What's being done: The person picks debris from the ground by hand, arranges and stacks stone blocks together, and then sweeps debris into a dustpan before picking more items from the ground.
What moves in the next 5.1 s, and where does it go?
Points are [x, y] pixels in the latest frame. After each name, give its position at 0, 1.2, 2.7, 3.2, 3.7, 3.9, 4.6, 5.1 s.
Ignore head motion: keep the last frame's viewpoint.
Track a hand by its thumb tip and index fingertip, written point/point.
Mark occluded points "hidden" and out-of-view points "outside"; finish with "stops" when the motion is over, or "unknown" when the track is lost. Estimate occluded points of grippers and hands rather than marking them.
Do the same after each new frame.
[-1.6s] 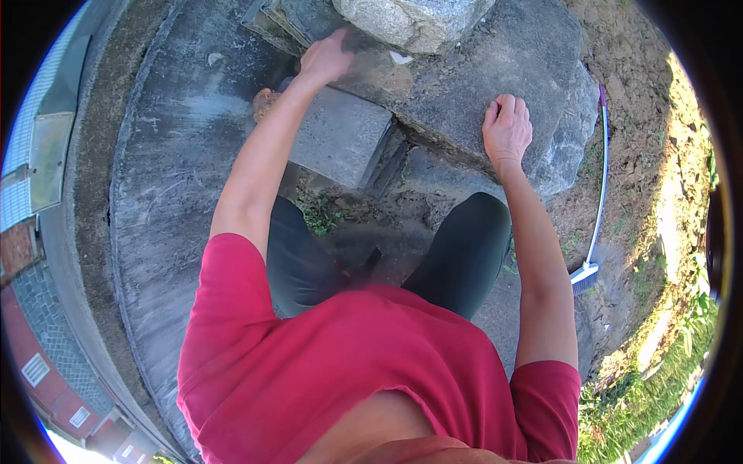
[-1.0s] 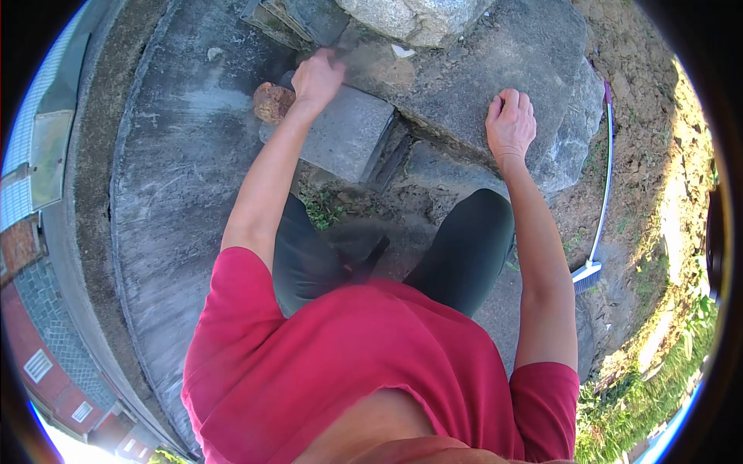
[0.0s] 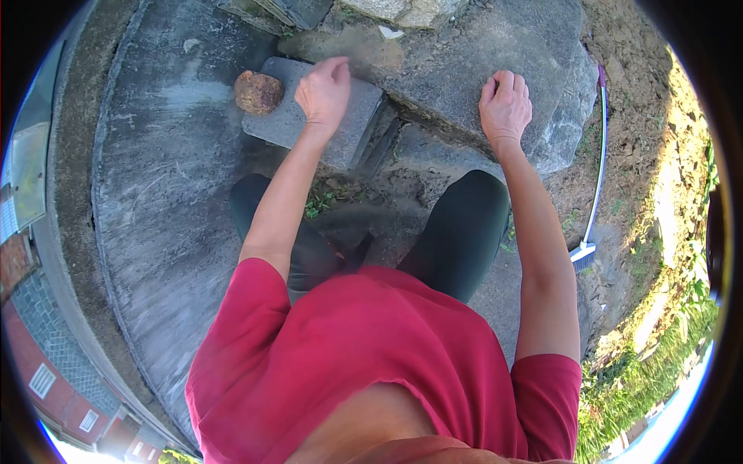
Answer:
left hand: [345, 66]/[346, 60] [347, 68]/[336, 70] [354, 138]/[348, 103] [351, 138]/[344, 99] [323, 389]/[320, 360] [106, 351]/[104, 342] unknown
right hand: [491, 80]/[497, 79] [492, 85]/[500, 81] [492, 97]/[495, 81] [491, 88]/[498, 75] [377, 407]/[316, 404] [432, 456]/[456, 406] outside outside

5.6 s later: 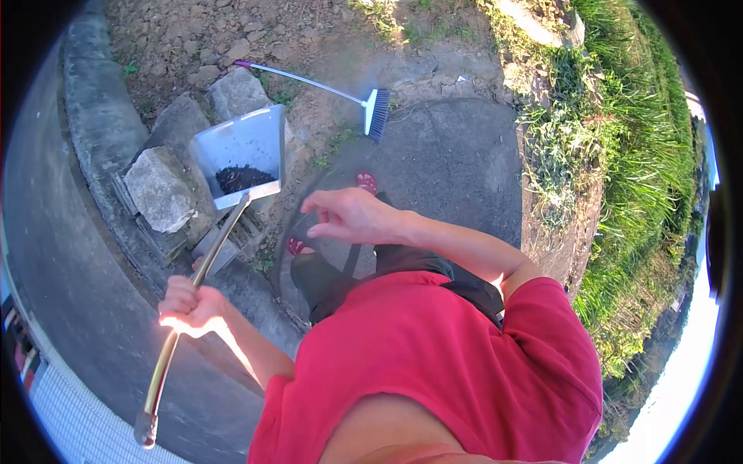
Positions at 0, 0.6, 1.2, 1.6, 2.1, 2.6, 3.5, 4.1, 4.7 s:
long-handled metal dustpan: [240, 157] [328, 79] [350, 60] [359, 56] [372, 63] stops
broom with silver handle and purple tip: [319, 85] [319, 85] [319, 85] [319, 85] [319, 85] [300, 77] [139, 216] hidden hidden
left hand: [156, 318]/[186, 313] [335, 121]/[307, 110] [316, 238]/[312, 245] [331, 202]/[322, 205] [290, 114]/[287, 116] [284, 105]/[280, 98] [188, 236]/[193, 241] [133, 287]/[134, 287] [169, 225]/[178, 213]
right hand: [314, 236]/[310, 211] [298, 103]/[305, 95] [397, 33]/[397, 35] [428, 33]/[429, 31] [390, 78]/[399, 76] [334, 93]/[338, 92] [262, 91]/[257, 85] [333, 92]/[333, 91] [326, 84]/[326, 82]

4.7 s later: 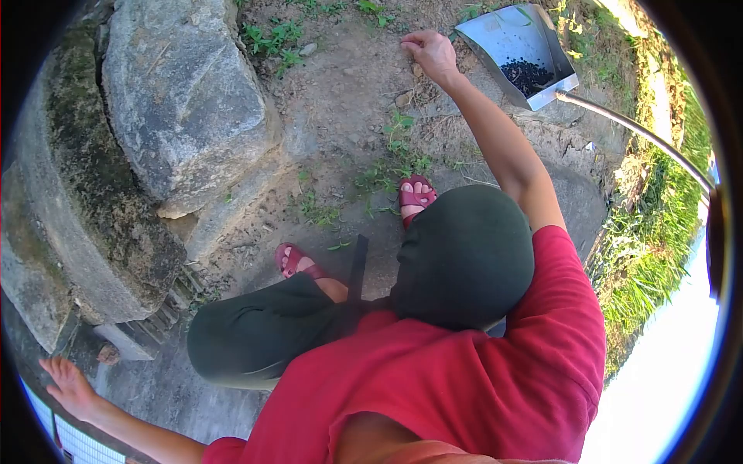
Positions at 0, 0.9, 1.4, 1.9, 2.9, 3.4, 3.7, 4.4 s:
left hand: [44, 383]/[44, 359] [366, 84]/[374, 93] [366, 89]/[380, 93] [365, 86]/[377, 86] [368, 88]/[378, 91] [360, 99]/[371, 104] [355, 98]/[369, 100] [376, 101]/[379, 113]
right hand: [404, 43]/[404, 38] [427, 39]/[430, 35] [422, 38]/[422, 34] [422, 39]/[425, 36] [442, 33]/[442, 33] [436, 39]/[435, 41] [427, 42]/[428, 39] [483, 123]/[483, 123]

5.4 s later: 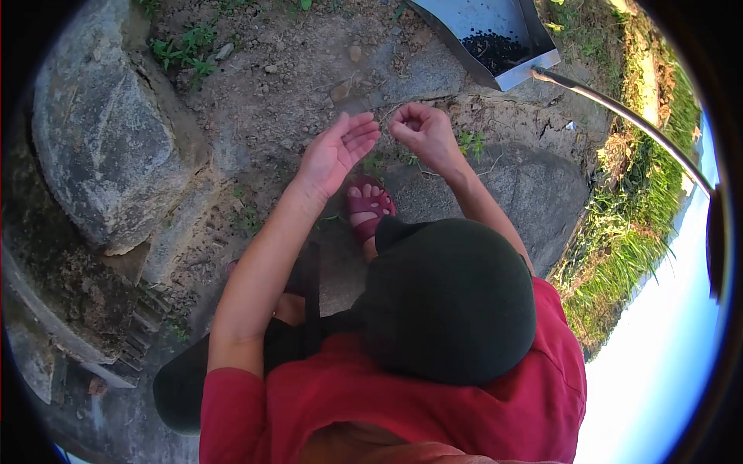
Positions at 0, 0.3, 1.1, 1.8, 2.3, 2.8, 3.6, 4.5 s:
left hand: [345, 114]/[368, 117] [312, 105]/[323, 115] [295, 111]/[308, 117] [289, 108]/[302, 113] [291, 110]/[305, 113] [278, 95]/[294, 94] [266, 127]/[280, 126] [252, 144]/[261, 151]
right hand: [393, 127]/[392, 124] [366, 2]/outside outside outside outside [297, 86]/[303, 79] [314, 40]/[317, 38] [263, 58]/[267, 60]

